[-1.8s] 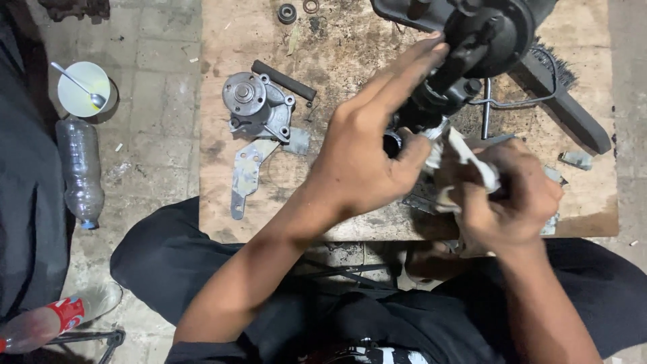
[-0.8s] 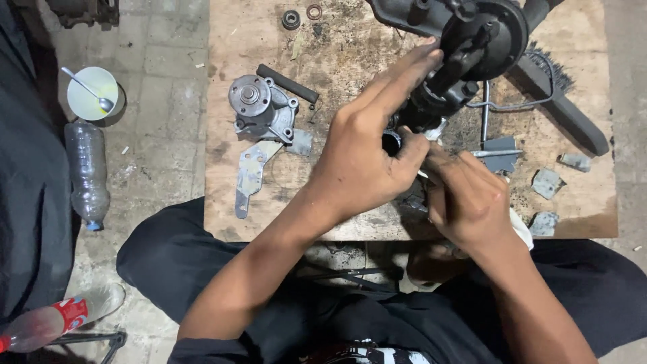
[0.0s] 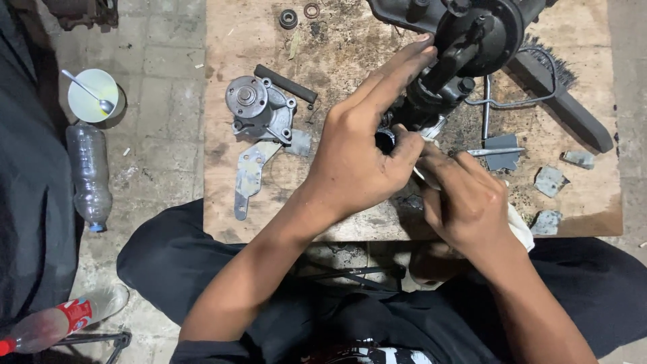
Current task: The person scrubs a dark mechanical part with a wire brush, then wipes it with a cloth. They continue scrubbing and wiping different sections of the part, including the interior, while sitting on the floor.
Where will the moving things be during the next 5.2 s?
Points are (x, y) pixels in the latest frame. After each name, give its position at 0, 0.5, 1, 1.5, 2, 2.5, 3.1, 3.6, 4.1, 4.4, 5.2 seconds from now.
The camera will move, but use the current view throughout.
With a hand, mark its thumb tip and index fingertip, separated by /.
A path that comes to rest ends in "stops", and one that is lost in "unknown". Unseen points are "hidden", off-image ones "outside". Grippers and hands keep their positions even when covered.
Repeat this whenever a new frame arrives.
stained white cloth: (514, 222) (513, 224) (512, 222) (456, 184) (471, 216) (458, 205) (506, 222) (506, 221) (502, 224) (507, 219) (425, 169)
right hand: (433, 182)/(423, 154) (427, 181)/(431, 159) (430, 187)/(428, 154) (463, 175)/(462, 155) (446, 140)/(452, 119) (424, 169)/(426, 146) (420, 160)/(416, 144) (430, 155)/(421, 143) (399, 164)/(400, 132) (414, 169)/(404, 141) (437, 188)/(424, 153)

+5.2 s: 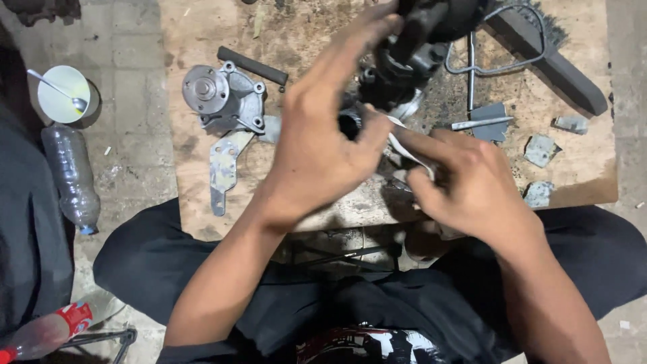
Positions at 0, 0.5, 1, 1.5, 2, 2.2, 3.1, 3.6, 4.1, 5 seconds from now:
dark metal engine part with pipe: (406, 57) (414, 62) (410, 58) (406, 59) (406, 54) (405, 59) (381, 61) (333, 102) (303, 78) (295, 69)
stained white cloth: (409, 152) (409, 169) (430, 185) (469, 203) (477, 200) (479, 205) (494, 133) (492, 124) stops
flat metal scraper blade: (406, 191) (406, 191) (406, 191) (406, 191) (406, 191) (406, 191) (406, 191) (406, 191) (413, 197) (389, 204)
left hand: (371, 118)/(394, 23) (382, 124)/(399, 28) (402, 140)/(401, 33) (371, 137)/(398, 28) (370, 130)/(395, 30) (372, 133)/(399, 31) (390, 104)/(391, 31) outside outside (260, 19)/outside
right hand: (419, 172)/(404, 135) (410, 177)/(392, 135) (442, 173)/(428, 142) (381, 168)/(381, 159) (376, 179)/(367, 168) (391, 166)/(383, 154) (527, 74)/(551, 46) (428, 210)/(423, 182) (433, 232)/(435, 209) (401, 224)/(392, 231)

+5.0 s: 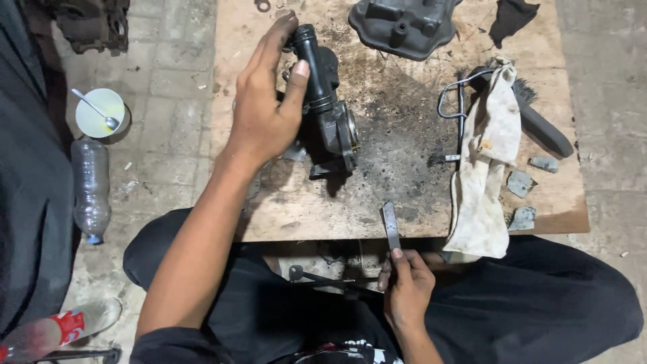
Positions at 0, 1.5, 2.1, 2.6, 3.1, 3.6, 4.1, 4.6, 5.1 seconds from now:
dark metal engine part with pipe: (323, 103) (323, 110) (323, 110) (328, 107) (337, 118) (354, 130) (358, 134) (362, 123) (353, 116)
flat metal scraper blade: (391, 227) (377, 265) (392, 246) (387, 273) (418, 202) (381, 148) (375, 145) (377, 123) (365, 120)
left hand: (303, 62)/(293, 20) (309, 73)/(291, 24) (308, 74)/(292, 31) (314, 72)/(301, 44) (335, 75)/(322, 35) (360, 100)/(358, 54) (364, 109)/(358, 56) (360, 137)/(363, 68) (362, 128)/(363, 67)
right hand: (398, 251)/(390, 258) (366, 285)/(369, 280) (398, 272)/(402, 263) (401, 307)/(399, 287) (453, 202)/(448, 204) (410, 186)/(409, 177) (391, 171)/(399, 179) (397, 166)/(401, 174) (398, 170)/(404, 180)

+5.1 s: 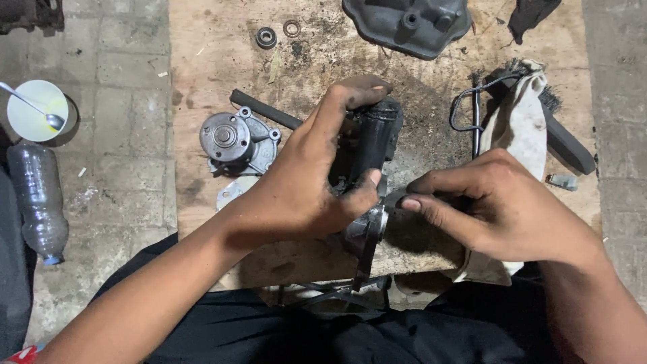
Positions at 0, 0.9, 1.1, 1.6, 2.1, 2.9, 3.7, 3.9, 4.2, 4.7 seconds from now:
left hand: (383, 189)/(383, 97) (371, 184)/(378, 99) (372, 186)/(380, 97) (381, 188)/(382, 94) (386, 190)/(385, 95) (368, 184)/(379, 94) (373, 185)/(380, 94) (372, 183)/(380, 93) stops
right hand: (416, 218)/(422, 226) (416, 214)/(416, 219) (414, 220)/(413, 224) (412, 222)/(409, 224) (413, 220)/(411, 220) (418, 220)/(413, 212) (419, 218)/(415, 207) (411, 223)/(409, 210) (420, 220)/(414, 208) (422, 229)/(421, 218)

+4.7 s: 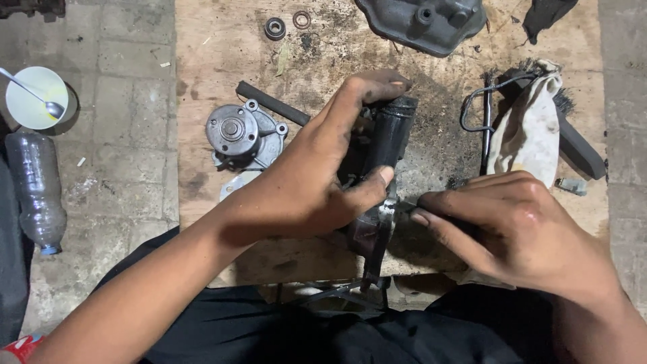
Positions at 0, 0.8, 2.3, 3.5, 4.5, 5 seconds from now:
dark metal engine part with pipe: (381, 165) (384, 165) (387, 165) (380, 186) (409, 218) (413, 225)
flat metal scraper blade: (406, 208) (402, 207) (401, 208) (400, 234) (414, 260) (413, 275)
left hand: (381, 181)/(402, 91) (380, 184)/(401, 90) (401, 187)/(399, 90) (384, 212)/(408, 120) (400, 274)/(456, 212) (400, 285)/(460, 223)
right hand: (432, 230)/(431, 219) (430, 228)/(423, 215) (426, 221)/(422, 218) (421, 256)/(415, 239) (434, 276)/(444, 278) (432, 290)/(443, 290)

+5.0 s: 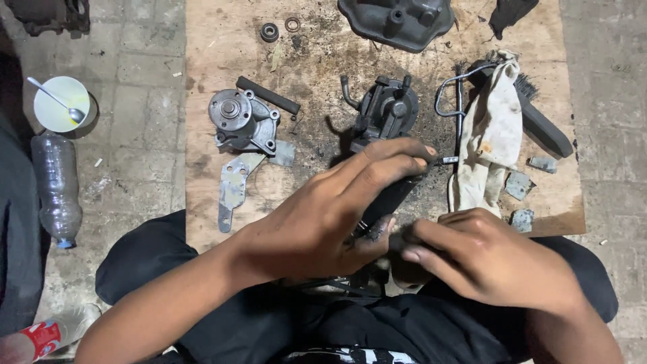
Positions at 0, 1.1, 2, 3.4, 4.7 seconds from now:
dark metal engine part with pipe: (384, 180) (377, 133) (385, 124) (386, 119) (391, 118)
flat metal scraper blade: (397, 243) (399, 189) (390, 180) (383, 193) (387, 194)
left hand: (382, 242)/(416, 167) (395, 152)/(411, 79) (378, 180)/(409, 122) (368, 163)/(411, 108) (363, 166)/(418, 104)
right hand: (416, 255)/(425, 254) (412, 202)/(415, 198) (402, 191)/(401, 194) (401, 198)/(395, 201) (397, 203)/(396, 203)

